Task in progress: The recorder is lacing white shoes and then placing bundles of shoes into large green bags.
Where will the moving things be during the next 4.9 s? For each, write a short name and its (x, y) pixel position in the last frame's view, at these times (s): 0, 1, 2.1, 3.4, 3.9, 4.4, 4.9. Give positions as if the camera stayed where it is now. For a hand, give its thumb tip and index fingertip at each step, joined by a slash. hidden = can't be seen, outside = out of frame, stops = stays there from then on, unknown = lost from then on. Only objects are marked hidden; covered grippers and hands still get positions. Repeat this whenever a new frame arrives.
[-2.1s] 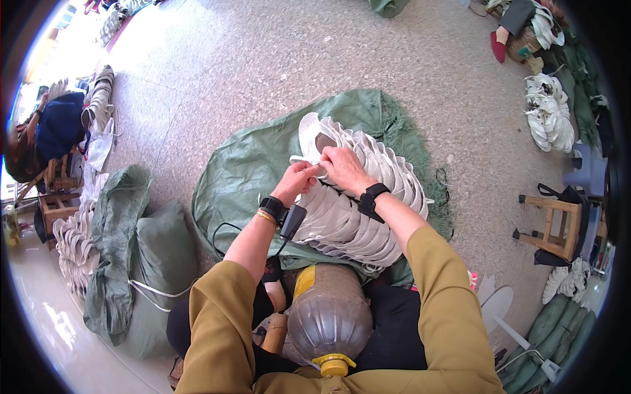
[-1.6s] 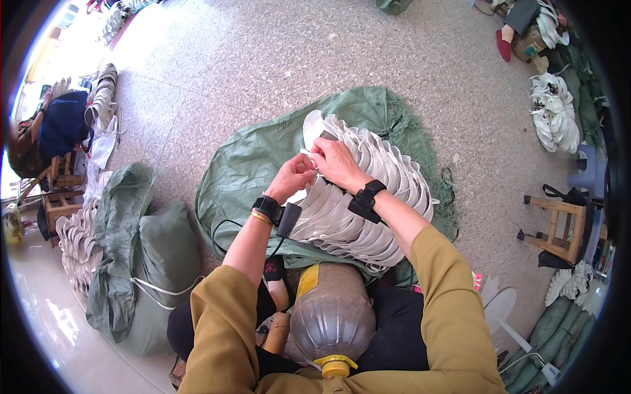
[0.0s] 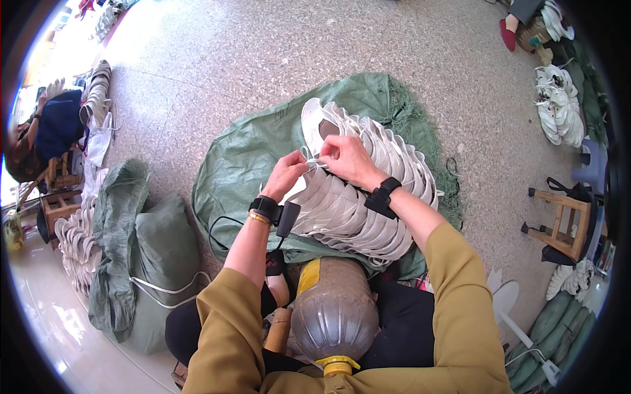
bundle of white shoe uppers: (359, 187) (357, 181) stops
white tying lace: (314, 161) (327, 167) (340, 175) (333, 174) (341, 172) (337, 157) (328, 160)
left hand: (306, 165)/(303, 167) (293, 173)/(286, 172) (291, 131)/(290, 143) (320, 142)/(323, 150) (331, 141)/(327, 150) (341, 164)/(335, 164) (326, 150)/(325, 166)
right hand: (324, 154)/(328, 153) (360, 169)/(366, 171) (384, 155)/(388, 171) (345, 150)/(344, 165) (360, 157)/(366, 165) (342, 133)/(343, 150) (335, 161)/(336, 161)

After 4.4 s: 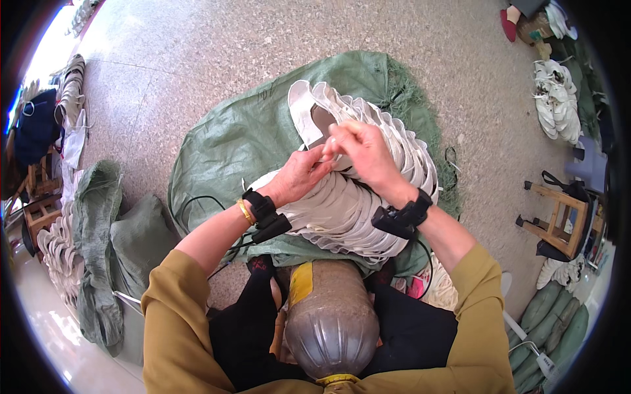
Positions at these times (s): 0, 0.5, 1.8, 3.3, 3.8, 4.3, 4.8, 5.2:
left hand: (331, 162)/(323, 162) (314, 146)/(313, 164) (327, 164)/(319, 161) (322, 158)/(318, 155) (327, 159)/(320, 156) (327, 158)/(320, 158) (321, 159)/(314, 159) (313, 152)/(305, 150)
right hand: (334, 128)/(335, 148) (324, 158)/(325, 158) (331, 144)/(334, 152) (336, 152)/(335, 143) (337, 155)/(338, 149) (331, 164)/(335, 159) (331, 164)/(332, 156) (350, 161)/(353, 162)

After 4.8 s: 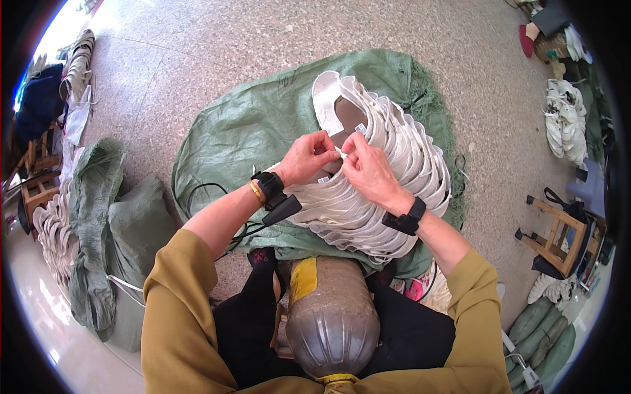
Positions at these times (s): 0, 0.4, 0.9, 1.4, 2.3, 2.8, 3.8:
bundle of white shoe uppers: (365, 173) (362, 175) (379, 179) (374, 183) (379, 190) (385, 176) (512, 362)
white tying lace: (341, 154) (344, 157) (337, 153) (326, 147) (330, 145) (377, 139) (546, 362)
left hand: (337, 154)/(330, 154) (330, 146)/(322, 144) (329, 153)/(320, 146) (326, 170)/(320, 157) (333, 175)/(333, 144) (375, 166)/(375, 138) (529, 381)/(548, 349)
right hand: (348, 161)/(350, 153) (368, 159)/(371, 160) (410, 192)/(414, 194) (401, 209)/(408, 219) (410, 215)/(418, 204) (428, 290)/(435, 275) outside/(405, 389)

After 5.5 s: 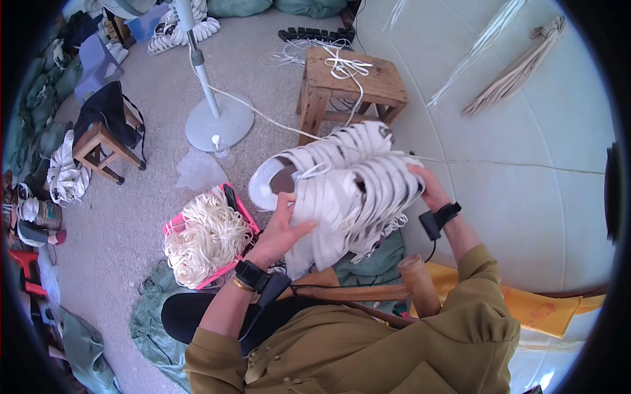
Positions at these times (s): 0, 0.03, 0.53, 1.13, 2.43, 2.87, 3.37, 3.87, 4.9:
bundle of white shoe uppers: (340, 189) (343, 188) (357, 192) (359, 180) (332, 189) stops
white tying lace: (310, 172) (314, 168) (345, 197) (351, 180) (343, 185) hidden hidden hidden hidden
left hand: (314, 222)/(302, 202) (317, 225)/(305, 203) (317, 256)/(311, 241) (274, 247)/(271, 242) (141, 300)/(143, 303) (119, 364)/(122, 365) outside outside outside
right hand: (409, 169)/(400, 168) (414, 166)/(405, 164) (417, 184)/(418, 183) (410, 158)/(415, 156) (379, 169)/(381, 167) (274, 241)/(272, 239) (242, 295)/(240, 292) (242, 291)/(241, 289) (247, 248)/(246, 247)

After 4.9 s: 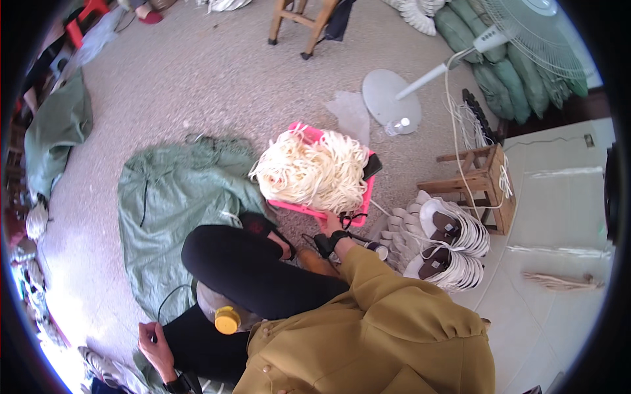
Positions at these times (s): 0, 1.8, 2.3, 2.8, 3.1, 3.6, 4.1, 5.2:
pink basket of white laces: (315, 173) (299, 164) (300, 160) (299, 160) (296, 161) (291, 164) (292, 164) (296, 166)
left hand: (157, 322)/(156, 325) (152, 308)/(149, 314) (153, 307)/(150, 314) (152, 308)/(150, 314) (152, 305)/(149, 311) (152, 301)/(148, 309) stops
right hand: (327, 207)/(325, 205) (289, 218)/(287, 221) (299, 209)/(302, 200) (305, 211)/(303, 208) (302, 215)/(301, 213) (295, 220)/(295, 220) (297, 222)/(298, 219) (410, 130)/(415, 126)

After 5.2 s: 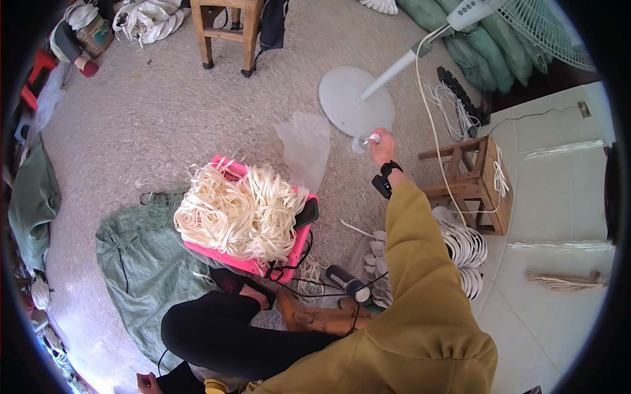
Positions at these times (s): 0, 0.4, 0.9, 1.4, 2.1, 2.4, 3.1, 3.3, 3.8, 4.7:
small clear water bottle: (364, 143) (386, 161) (412, 172) (415, 177) (415, 176) (414, 175) (412, 180) (429, 176) hidden hidden
left hand: (150, 372)/(151, 378) (148, 371)/(148, 377) (144, 373)/(146, 379) (142, 373)/(145, 381) (143, 375)/(146, 383) (143, 376)/(146, 384) (143, 375)/(145, 383) (145, 372)/(146, 379) (160, 388)/(161, 393) outside
right hand: (370, 139)/(375, 133) (406, 155)/(410, 150) (424, 171)/(427, 166) (426, 172)/(428, 168) (420, 172)/(432, 165) (417, 171)/(429, 161) (419, 166)/(425, 160) (389, 157)/(392, 150) (268, 229)/(263, 224) (179, 244)/(173, 238)

